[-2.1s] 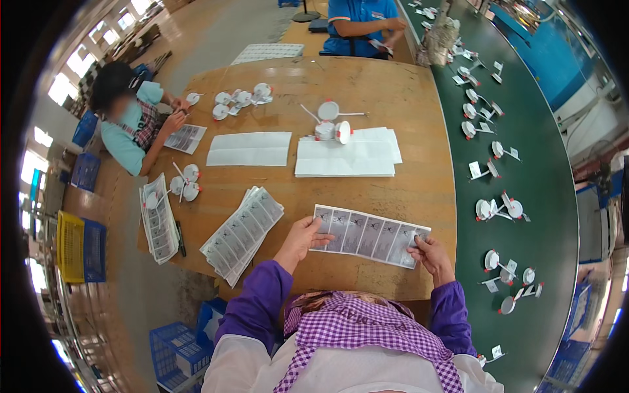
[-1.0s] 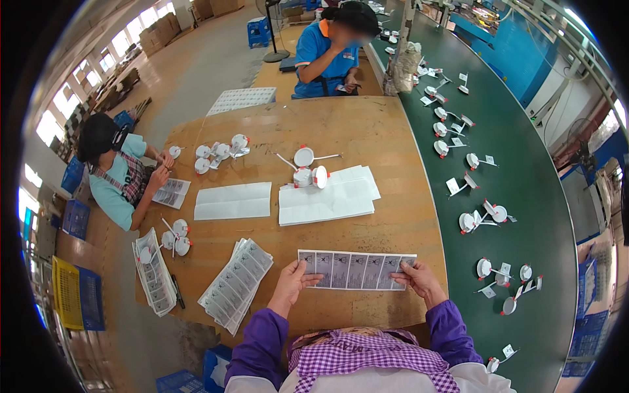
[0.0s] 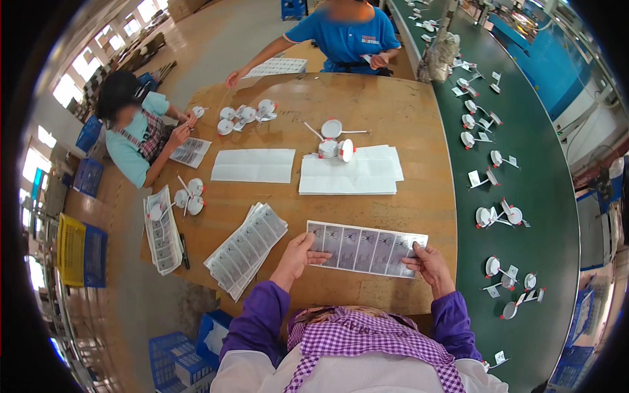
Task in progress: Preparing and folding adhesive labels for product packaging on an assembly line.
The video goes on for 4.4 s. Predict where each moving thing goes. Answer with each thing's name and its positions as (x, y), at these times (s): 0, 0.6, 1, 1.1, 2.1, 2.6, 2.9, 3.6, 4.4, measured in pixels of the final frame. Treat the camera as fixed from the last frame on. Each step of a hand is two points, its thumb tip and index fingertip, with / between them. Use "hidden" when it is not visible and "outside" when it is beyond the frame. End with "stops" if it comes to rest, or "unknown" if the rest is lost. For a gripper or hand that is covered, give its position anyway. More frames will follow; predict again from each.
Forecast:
left hand: (311, 233)/(320, 237) (313, 236)/(322, 239) (311, 231)/(319, 234) (314, 229)/(320, 234) (326, 230)/(331, 236) (317, 232)/(320, 235) (316, 232)/(320, 234) (316, 253)/(319, 255) (316, 254)/(318, 257)
right hand: (415, 245)/(408, 250) (419, 247)/(412, 248) (420, 244)/(415, 240) (422, 243)/(416, 242) (423, 247)/(417, 249) (418, 243)/(412, 246) (418, 242)/(412, 245) (407, 260)/(403, 259) (407, 256)/(409, 260)

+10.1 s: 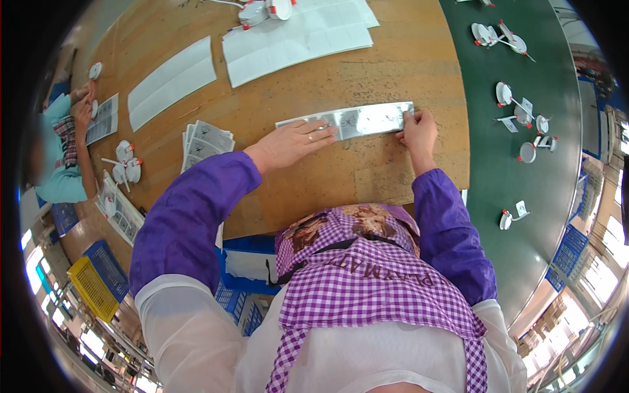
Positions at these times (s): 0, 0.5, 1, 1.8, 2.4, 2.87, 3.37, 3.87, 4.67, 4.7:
silver label sheets with white backing: (346, 122) (347, 121) (349, 122) (350, 122) (356, 121) (354, 122) (351, 121) (358, 120) (346, 122) (348, 122)
left hand: (309, 144)/(333, 137) (332, 159)/(348, 142) (334, 166)/(353, 139) unknown
right hand: (406, 112)/(411, 121) (407, 114)/(411, 121) (406, 117)/(410, 125) (407, 115)/(420, 117) (351, 113)/(358, 82) (356, 113)/(360, 82) (367, 109)/(368, 81) (353, 118)/(350, 88) (344, 116)/(346, 80) (344, 115)/(347, 79)

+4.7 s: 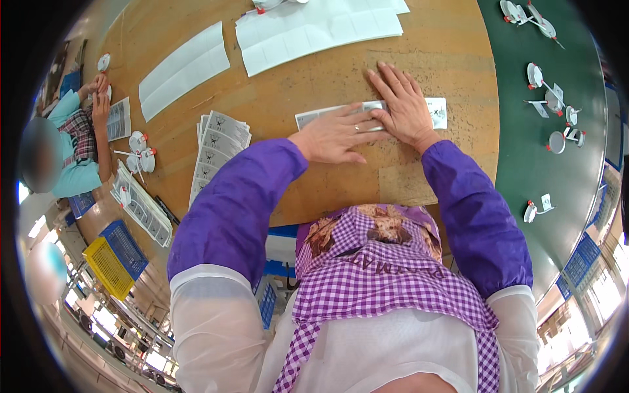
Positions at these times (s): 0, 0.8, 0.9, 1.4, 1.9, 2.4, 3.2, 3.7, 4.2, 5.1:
silver label sheets with white backing: (372, 117) (372, 120) (373, 119) (369, 119) (372, 120) (368, 121) (373, 120) (382, 117) (378, 99) (383, 105)
left hand: (363, 161)/(385, 133) (384, 166)/(382, 131) (384, 166)/(387, 132) (384, 164)/(387, 131) (346, 172)/(335, 139) (343, 171)/(333, 141) (342, 168)/(330, 142) (335, 170)/(322, 144) (325, 157)/(300, 138) (324, 138)/(312, 122)
right hand: (369, 109)/(372, 71) (373, 106)/(370, 75) (380, 113)/(374, 80) (370, 117)/(362, 83) (365, 120)/(360, 85) (402, 110)/(399, 76) (325, 138)/(309, 104) (375, 117)/(362, 81) (448, 79)/(450, 68) (452, 111)/(451, 100)

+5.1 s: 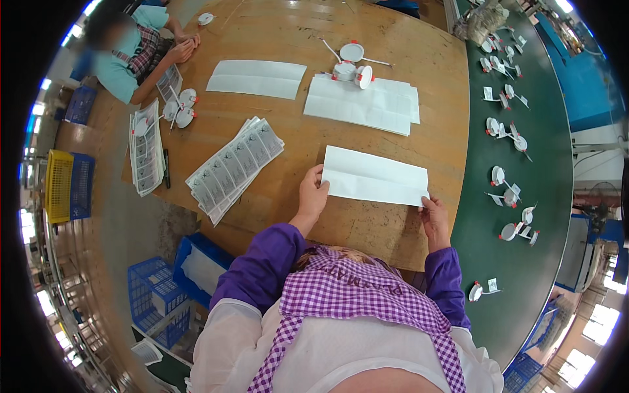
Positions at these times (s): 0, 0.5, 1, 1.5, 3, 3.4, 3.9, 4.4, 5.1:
silver label sheets with white backing: (375, 178) (363, 105) (359, 110) stops
silver label sheets with white backing: (236, 167) (236, 167) (242, 166) (244, 171) (242, 179) (243, 179) (245, 186) (243, 171) (251, 168)
left hand: (326, 182)/(323, 167) (313, 141)/(305, 128) (198, 191)/(189, 190) (197, 192)/(196, 194) (192, 203)/(192, 202) (197, 201)/(198, 199) (209, 207)/(208, 202) (206, 201)/(207, 195) (210, 193)/(208, 184)
right hand: (421, 198)/(423, 192) (412, 127)/(413, 126) (287, 132)/(290, 119) (276, 132)/(279, 120) (271, 141)/(273, 118) (270, 141)/(274, 115) (202, 154)/(188, 146) outside/(129, 391) (281, 216)/(265, 216)

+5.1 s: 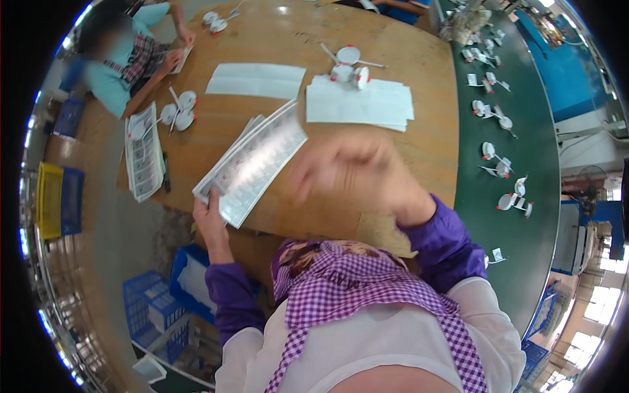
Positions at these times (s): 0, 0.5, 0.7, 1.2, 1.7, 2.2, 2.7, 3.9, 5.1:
silver label sheets with white backing: (254, 164) (311, 179) (332, 185) (353, 188) (360, 187) (361, 188) (361, 188) (359, 193) (366, 179)
left hand: (213, 189)/(211, 181) (250, 184)/(251, 177) (275, 181)/(276, 175) (306, 172)/(309, 171) (318, 168)/(321, 169) (319, 165)/(321, 167) (311, 166)/(313, 169) (310, 171)/(312, 175) (313, 162)/(318, 168)
right hand: (318, 177)/(301, 178) (375, 150)/(368, 147) (388, 164)/(384, 164) (406, 176)/(402, 179) (412, 181)/(408, 184) (414, 184)/(410, 188) (412, 181)/(409, 186) (410, 190)/(407, 198) (421, 186)/(410, 188)

